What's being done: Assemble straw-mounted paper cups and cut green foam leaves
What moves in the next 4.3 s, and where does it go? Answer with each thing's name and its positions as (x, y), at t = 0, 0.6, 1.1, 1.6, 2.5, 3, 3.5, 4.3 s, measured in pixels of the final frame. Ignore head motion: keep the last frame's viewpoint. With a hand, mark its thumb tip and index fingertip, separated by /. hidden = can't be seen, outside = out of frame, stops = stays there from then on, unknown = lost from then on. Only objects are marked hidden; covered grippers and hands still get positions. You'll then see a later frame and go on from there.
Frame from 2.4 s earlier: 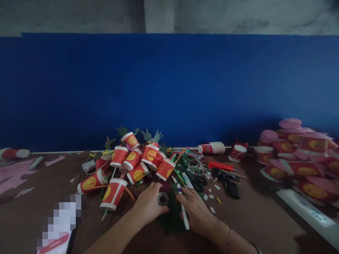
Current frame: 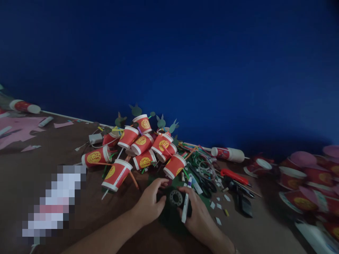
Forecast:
white marker pen: (186, 205) (187, 204) (208, 203) (200, 198) (190, 191) (176, 183) (178, 208) (191, 196)
left hand: (163, 198)/(169, 183) (168, 209)/(175, 188) (176, 212)/(177, 184) (176, 211)/(176, 195) (178, 212)/(173, 194) (179, 214)/(174, 190) (177, 209)/(174, 193) (179, 214)/(173, 194)
right hand: (183, 208)/(179, 191) (185, 207)/(181, 189) (198, 196)/(192, 190) unknown

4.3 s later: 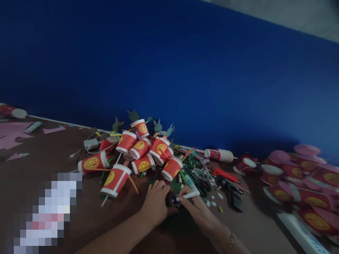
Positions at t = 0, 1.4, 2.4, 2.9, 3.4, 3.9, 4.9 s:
white marker pen: (189, 195) (193, 209) (184, 202) (187, 204) (190, 204) (191, 203) (202, 195)
left hand: (178, 214)/(171, 196) (174, 220)/(170, 195) (153, 192)/(162, 185) (167, 213)/(177, 191) (170, 216)/(176, 192) (169, 214)/(176, 192) (173, 214)/(172, 198)
right hand: (181, 195)/(181, 201) (187, 207)/(182, 199) (180, 213)/(175, 195) (184, 212)/(178, 193) (190, 211)/(181, 193) (191, 210)/(181, 193) (194, 191)/(190, 195)

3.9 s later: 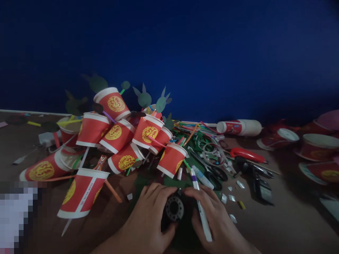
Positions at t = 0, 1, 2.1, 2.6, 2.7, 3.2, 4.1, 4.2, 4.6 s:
white marker pen: (201, 207) (219, 203) (182, 187) (176, 207) (181, 226) (198, 210) (200, 219) (200, 216) (224, 210)
small roll of clear tape: (174, 208) (173, 207) (173, 205) (169, 203) (170, 203) (172, 204) (158, 182) (154, 179) (153, 175)
left hand: (170, 221)/(178, 192) (174, 221)/(172, 200) (176, 223)/(171, 198) (175, 216)/(170, 196) (175, 215)/(171, 197) (178, 224)/(172, 199) (159, 185)/(157, 178) (154, 179)/(155, 176) (155, 173)/(154, 172)
right hand: (199, 213)/(184, 195) (205, 196)/(199, 199) (175, 191)/(183, 205) (172, 207)/(171, 208) (178, 220)/(175, 224) (186, 209)/(184, 213) (196, 221)/(184, 214) (195, 220)/(184, 215) (209, 199)/(201, 183)

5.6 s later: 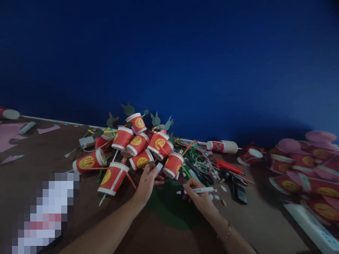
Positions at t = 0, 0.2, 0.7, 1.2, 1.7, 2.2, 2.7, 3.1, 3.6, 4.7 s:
small roll of clear tape: (157, 169) (158, 169) (162, 173) stops
left hand: (158, 167)/(157, 169) (158, 168)/(157, 169) (164, 171)/(162, 172) stops

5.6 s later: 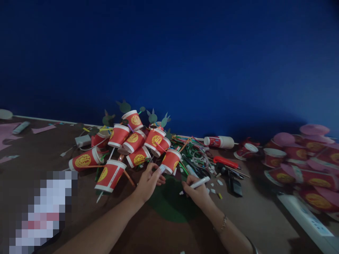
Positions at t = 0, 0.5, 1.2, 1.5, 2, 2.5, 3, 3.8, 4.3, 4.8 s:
right hand: (182, 182)/(189, 189) (180, 182)/(187, 188) (178, 177)/(184, 184) (178, 177)/(184, 184) (181, 179)/(187, 186) (184, 184)/(190, 187) (177, 181)/(183, 186) (176, 185)/(181, 189) (177, 188)/(183, 192) (180, 179)/(186, 185)

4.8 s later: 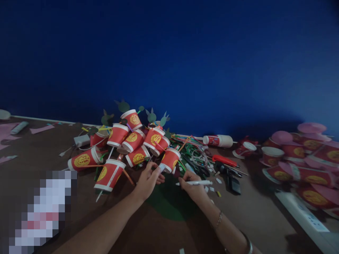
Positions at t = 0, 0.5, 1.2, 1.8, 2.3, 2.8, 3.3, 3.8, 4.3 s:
right hand: (179, 178)/(185, 184) (178, 179)/(184, 185) (181, 182)/(187, 186) (179, 186)/(184, 190) (176, 186)/(183, 190) (175, 183)/(181, 188) (177, 184)/(182, 188) stops

